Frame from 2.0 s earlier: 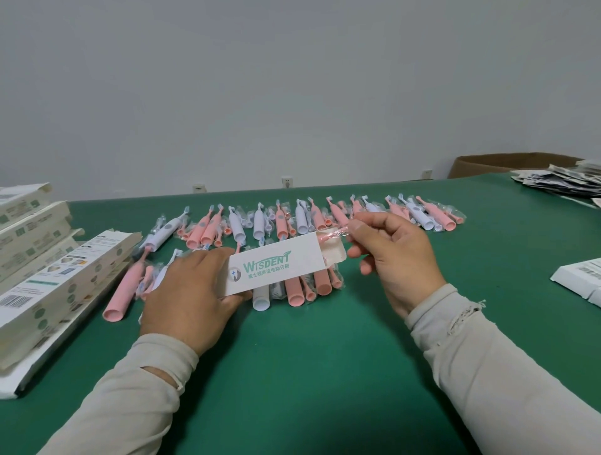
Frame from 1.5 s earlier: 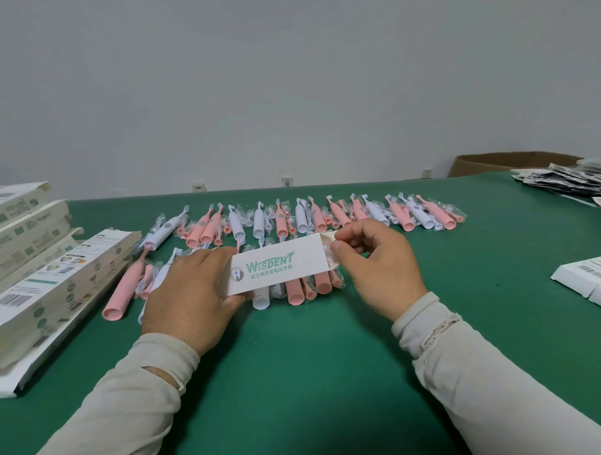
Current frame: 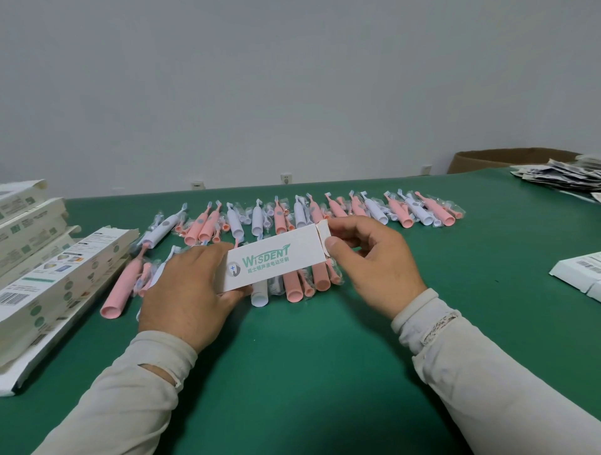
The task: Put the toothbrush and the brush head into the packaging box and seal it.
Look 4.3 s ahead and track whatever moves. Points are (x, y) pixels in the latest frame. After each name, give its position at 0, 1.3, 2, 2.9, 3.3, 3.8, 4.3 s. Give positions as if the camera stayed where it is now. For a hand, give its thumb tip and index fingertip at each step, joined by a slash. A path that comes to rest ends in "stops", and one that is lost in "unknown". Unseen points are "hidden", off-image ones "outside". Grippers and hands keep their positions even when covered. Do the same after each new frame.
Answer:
white Wisdent toothbrush box: (265, 260) (433, 221) outside (582, 263) stops
white Wisdent toothbrush box: (61, 274) (61, 274) (61, 274) (61, 274) (61, 274) (68, 275) (194, 190)
left hand: (249, 281)/(232, 243) (355, 315)/(338, 258) (369, 318)/(370, 307) (351, 310)/(348, 312) (172, 305)/(162, 285) (40, 312)/(18, 296) (159, 239)/(155, 227)
right hand: (328, 240)/(324, 222) (344, 266)/(345, 263) outside (426, 243)/(428, 247) (280, 270)/(279, 277) (275, 279)/(276, 290) (262, 261)/(251, 277)

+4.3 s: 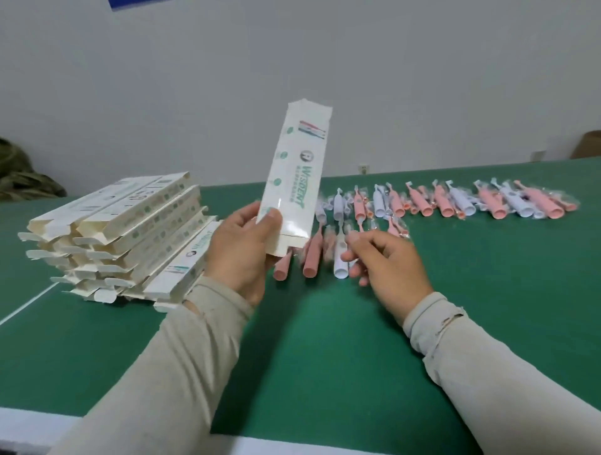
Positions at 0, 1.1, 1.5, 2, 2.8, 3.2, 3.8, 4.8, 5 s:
white Wisdent toothbrush box: (298, 176) (287, 220) (296, 236) (298, 230) (284, 203) (339, 236) (330, 232) (304, 230) (303, 231)
left hand: (275, 213)/(271, 204) (314, 212)/(327, 221) (296, 211)/(328, 225) (302, 210)/(325, 223) (305, 204)/(323, 209) (328, 258)/(318, 220) (328, 244)/(302, 208) (301, 240)/(275, 222) (299, 244)/(276, 223)
right hand: (349, 234)/(340, 246) (328, 260)/(333, 276) (332, 263)/(331, 255) (333, 257)/(329, 248) (341, 249)/(344, 248) (436, 188)/(410, 193) (382, 227)/(378, 220) (395, 243)/(382, 240) (408, 249)/(416, 265)

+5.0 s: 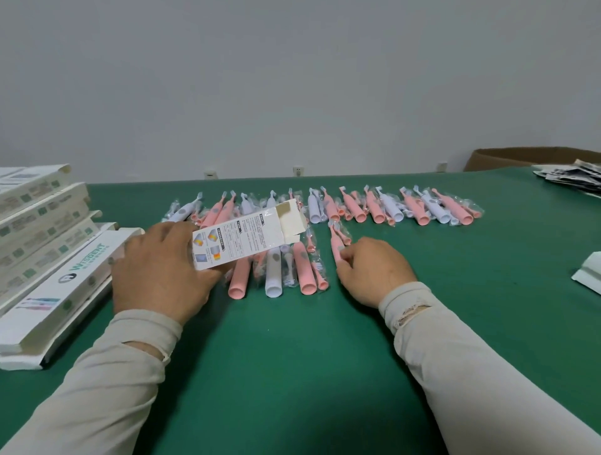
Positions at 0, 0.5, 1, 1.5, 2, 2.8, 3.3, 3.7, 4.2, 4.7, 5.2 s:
white Wisdent toothbrush box: (230, 240) (240, 245) (240, 250) (246, 250) (246, 251) (249, 254) (249, 254) (249, 244) (252, 249) (258, 249) (263, 249)
pink electric toothbrush: (337, 247) (340, 250) (387, 206) (359, 219) (321, 230) hidden hidden hidden hidden hidden hidden
wrapped pink brush head: hidden hidden hidden hidden hidden hidden hidden (378, 270) (352, 211) (348, 205) hidden
left hand: (222, 259)/(192, 234) (224, 267)/(201, 241) (224, 267)/(208, 236) (235, 268)/(212, 239) (240, 268)/(214, 236) (247, 272)/(219, 241) (242, 275)/(223, 245) (235, 272)/(217, 236) (237, 275)/(223, 234) (248, 272)/(231, 233) (253, 268)/(235, 234)
right hand: (345, 261)/(353, 278) (346, 259)/(353, 255) (350, 217)/(348, 207) (339, 234)/(340, 218) (344, 221)/(343, 222) (312, 246)/(310, 240) (348, 233)/(339, 224) (377, 277)/(384, 271) (367, 204)/(376, 192) (362, 203)/(373, 204) (324, 224)/(316, 228)

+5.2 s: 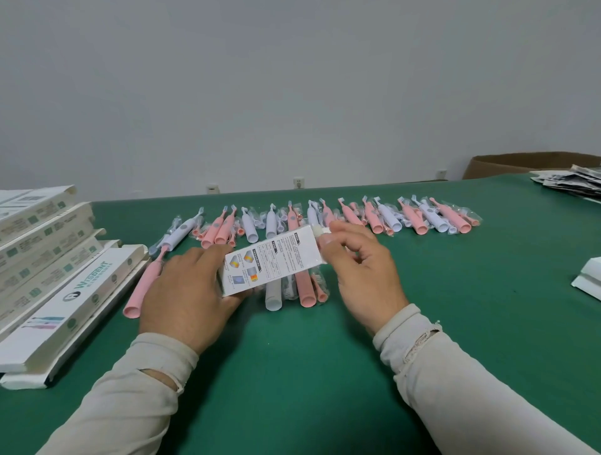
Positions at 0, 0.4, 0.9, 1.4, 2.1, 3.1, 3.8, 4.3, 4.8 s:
white Wisdent toothbrush box: (260, 264) (252, 261) (247, 255) (266, 255) (266, 273) stops
wrapped pink brush head: (348, 245) (348, 245) (343, 243) (355, 221) (342, 245) (342, 240) hidden hidden hidden
left hand: (251, 283)/(234, 250) (238, 286)/(223, 250) (230, 275)/(214, 244) (251, 273)/(235, 243) (249, 292)/(238, 255) (254, 291)/(242, 257) (251, 292)/(239, 258) stops
right hand: (319, 238)/(311, 242) (372, 220)/(364, 228) (358, 252)/(354, 243) (346, 216)/(352, 197) (339, 237)/(340, 220) (339, 237)/(354, 225) (325, 253)/(329, 252) (325, 273)/(321, 242) (329, 259)/(316, 232)

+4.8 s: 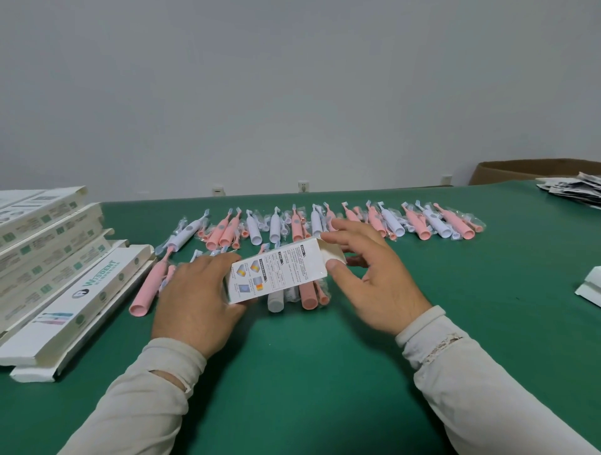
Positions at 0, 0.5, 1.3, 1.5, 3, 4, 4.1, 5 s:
left hand: (251, 293)/(240, 257) (258, 296)/(248, 263) (266, 296)/(243, 273) (271, 299)/(247, 274) (265, 294)/(245, 268) stops
right hand: (330, 262)/(318, 235) (323, 250)/(318, 235) (337, 242)/(337, 225) (336, 243)/(333, 216) (334, 257)/(329, 219) (333, 254)/(323, 219) (333, 253)/(325, 218) (330, 245)/(328, 231)

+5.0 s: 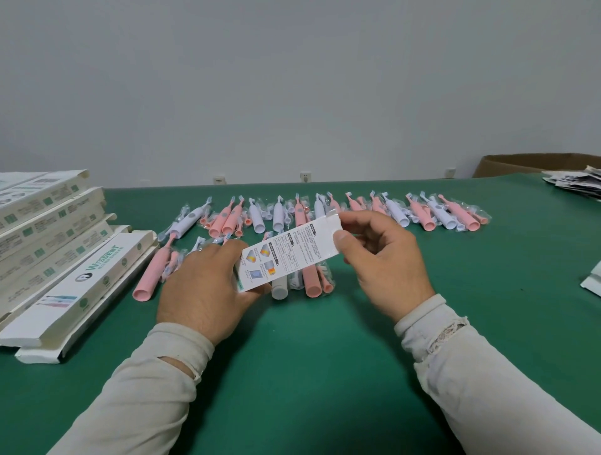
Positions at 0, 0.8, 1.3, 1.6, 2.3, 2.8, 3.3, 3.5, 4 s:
white Wisdent toothbrush box: (273, 257) (281, 254) (347, 233) (581, 223) outside hidden hidden hidden hidden
white Wisdent toothbrush box: (78, 284) (78, 284) (78, 284) (78, 284) (78, 284) (78, 284) (85, 276) (94, 271) (135, 187)
left hand: (272, 281)/(249, 254) (274, 286)/(252, 235) (315, 291)/(307, 247) (424, 313)/(406, 264) (401, 322)/(399, 316) (291, 300)/(285, 291) (75, 309)/(53, 303) (63, 313)/(60, 292) (88, 237)/(77, 209)
right hand: (337, 232)/(335, 218) (345, 234)/(345, 220) (305, 272)/(301, 267) (511, 241)/(510, 250) outside (314, 255)/(312, 256) (294, 272)/(289, 274) (294, 274)/(290, 280) (281, 266)/(277, 274)

